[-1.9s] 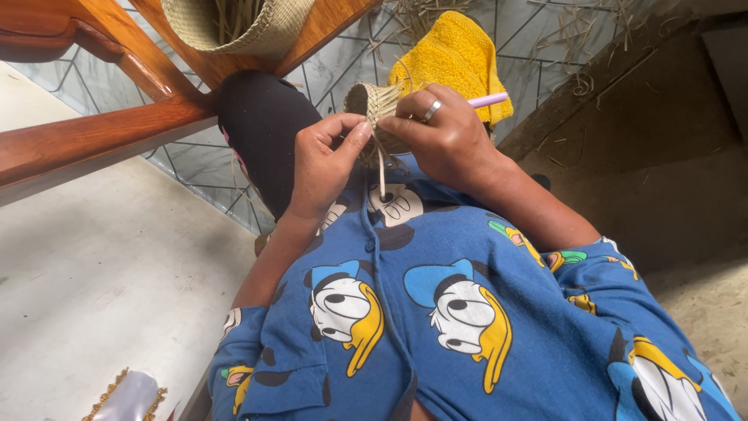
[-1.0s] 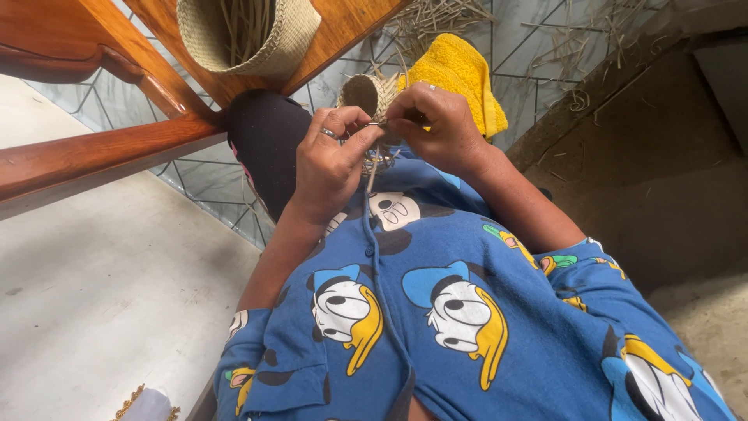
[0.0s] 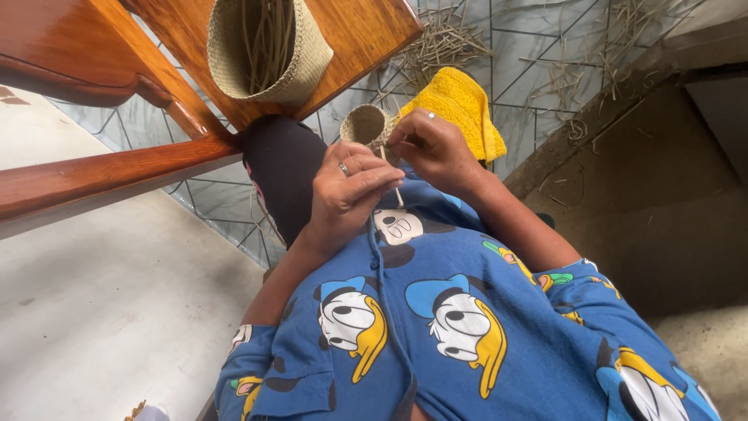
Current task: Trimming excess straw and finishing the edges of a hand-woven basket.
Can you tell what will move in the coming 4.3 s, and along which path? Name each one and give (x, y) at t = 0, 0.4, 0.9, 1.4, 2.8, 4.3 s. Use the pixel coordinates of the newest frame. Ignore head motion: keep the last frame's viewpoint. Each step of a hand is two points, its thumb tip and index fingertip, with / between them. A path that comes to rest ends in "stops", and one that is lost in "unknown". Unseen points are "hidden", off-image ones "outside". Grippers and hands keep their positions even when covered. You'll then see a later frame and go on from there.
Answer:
small woven straw basket: (368, 129) (383, 115) (378, 110) (380, 111) (378, 113) (374, 112)
left hand: (402, 180)/(404, 178) (383, 165)/(378, 158) (383, 161)/(387, 162) (388, 151)/(394, 149) (367, 143)/(365, 139) (367, 167)/(370, 149)
right hand: (397, 145)/(391, 140) (409, 129)/(403, 124) (396, 130)/(390, 130) (394, 134)/(389, 132) (389, 135)/(386, 135) (396, 141)/(380, 135)

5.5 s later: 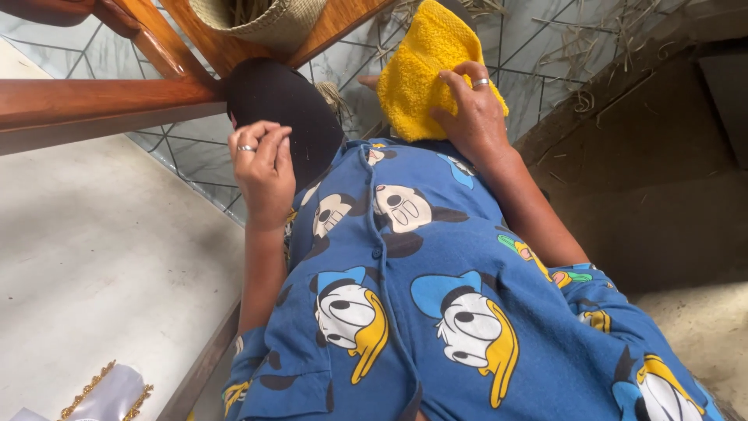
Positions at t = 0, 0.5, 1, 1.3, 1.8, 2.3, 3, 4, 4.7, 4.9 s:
small woven straw basket: (330, 97) (330, 97) (330, 97) (330, 97) hidden hidden outside (381, 222) (385, 170) (398, 167)
yellow towel: (432, 70) (416, 78) (417, 86) (428, 90) (481, 108) (513, 169) (545, 206) (454, 126) (433, 84) (433, 84)
left hand: (281, 135)/(289, 130) (285, 155)/(294, 151) (294, 163)/(300, 158) (311, 137)/(320, 136) (347, 105)/(351, 102) outside outside (335, 114)/(352, 119) (354, 112)/(346, 136) (345, 100)/(345, 119)
right hand: (435, 112)/(443, 77) (424, 111)/(433, 88) (429, 109)/(433, 86) (438, 111)/(443, 90) (489, 131)/(503, 112) (582, 187)/(578, 176) (646, 215)/(624, 217) (473, 118)/(485, 107) (404, 134)/(399, 103) (378, 155)/(366, 77)

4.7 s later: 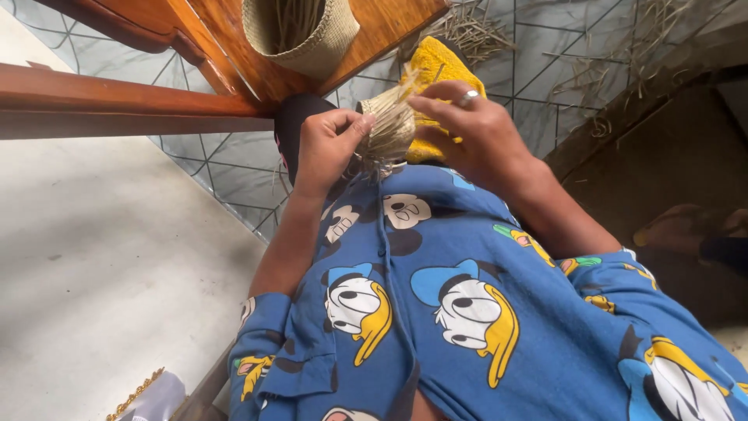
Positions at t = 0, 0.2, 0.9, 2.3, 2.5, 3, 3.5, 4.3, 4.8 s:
small woven straw basket: (387, 124) (395, 121) (402, 112) (366, 98) (367, 99) (362, 93) (363, 96) (350, 84) (353, 107)
left hand: (373, 117)/(366, 138) (365, 105)/(365, 122) (373, 132)/(374, 121) (371, 135)/(373, 136) (373, 136)/(372, 144) (376, 140)/(377, 136) (378, 143)/(378, 122) (372, 138)/(370, 132) (338, 114)/(341, 117)
right hand: (416, 133)/(411, 104) (394, 156)/(384, 86) (455, 72)/(457, 53) (433, 85)/(432, 85) (432, 95)/(434, 94) (415, 120)/(390, 128) (414, 117)/(399, 123) (429, 104)/(421, 101) (423, 141)/(412, 142)

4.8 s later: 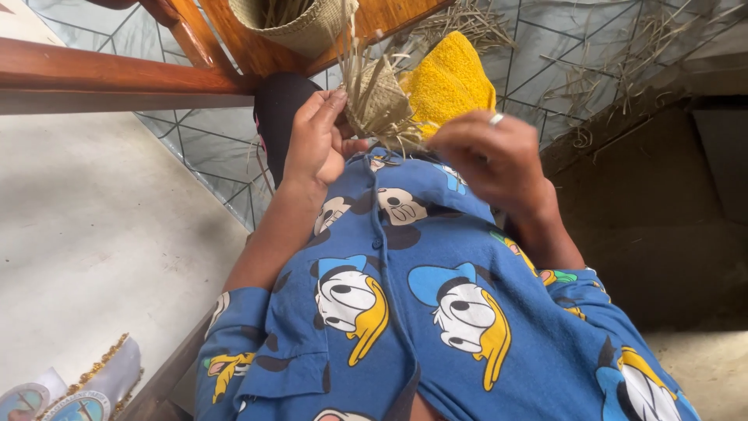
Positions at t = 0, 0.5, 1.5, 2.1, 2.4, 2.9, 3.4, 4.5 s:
small woven straw basket: (376, 98) (383, 120) (417, 113) (407, 118) (399, 119) (399, 90) (372, 92) (400, 107)
left hand: (340, 96)/(342, 100) (375, 127)/(379, 123) (361, 123)/(368, 105) (362, 120)/(367, 127) (326, 109)/(343, 102) (377, 129)/(378, 121) (376, 119)/(379, 117) (378, 137)/(395, 139)
right hand: (439, 141)/(429, 141) (421, 121)/(409, 112) (436, 98)/(436, 84) (431, 96)/(435, 89) (441, 93)/(445, 84) (446, 114)/(439, 112) (448, 122)/(452, 97) (428, 116)/(422, 87)

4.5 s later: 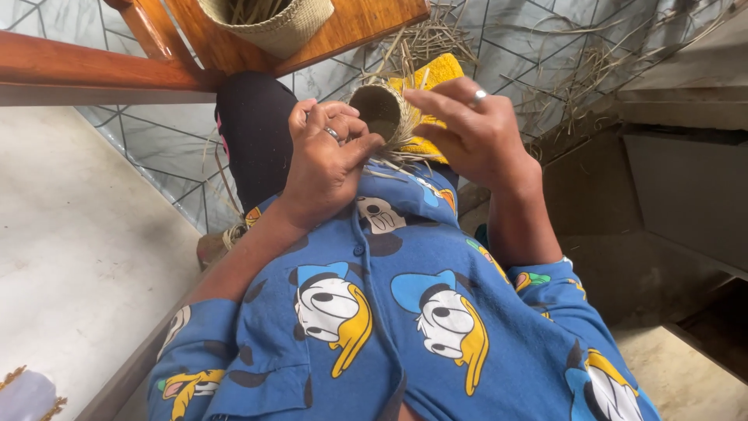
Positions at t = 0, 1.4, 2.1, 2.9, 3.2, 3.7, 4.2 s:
small woven straw basket: (386, 113) (359, 109) (358, 135) (350, 110) (359, 106) (367, 104) (367, 113)
left hand: (361, 142)/(379, 145) (348, 132)/(351, 128) (348, 135)/(354, 143) (349, 131)/(352, 128) (357, 131)/(359, 130) (360, 133)/(360, 135) (361, 132)/(360, 139)
right hand: (413, 124)/(411, 95) (425, 89)/(428, 89) (369, 138)/(376, 133) (380, 136)/(383, 132) (390, 135)/(391, 131) (401, 152)/(397, 158) (434, 101)/(433, 103)

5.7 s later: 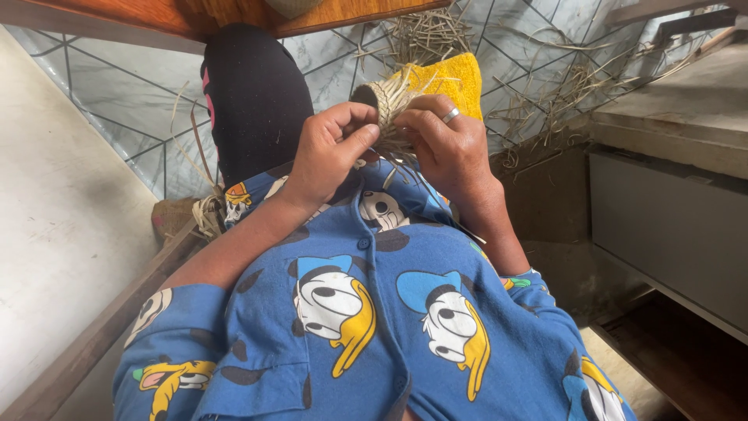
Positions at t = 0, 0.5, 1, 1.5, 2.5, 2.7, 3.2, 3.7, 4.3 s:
small woven straw basket: (383, 109) (380, 103) (380, 93) (384, 94) (393, 102) (394, 98) (389, 92) (385, 88) (378, 84)
left hand: (381, 126)/(386, 122) (380, 127)/(380, 129) (379, 120)/(372, 125) (381, 125)/(376, 127) (385, 131)/(383, 131) (385, 129)/(381, 134) (376, 120)/(381, 118) (377, 120)/(372, 117) (373, 119)/(368, 126)
right hand: (401, 123)/(396, 121) (403, 122)/(399, 114) (398, 137)/(390, 139) (416, 115)/(409, 117) (421, 100)/(423, 107) (424, 105)/(428, 107) (499, 202)/(483, 188) (406, 146)/(397, 133) (407, 127)/(394, 117)

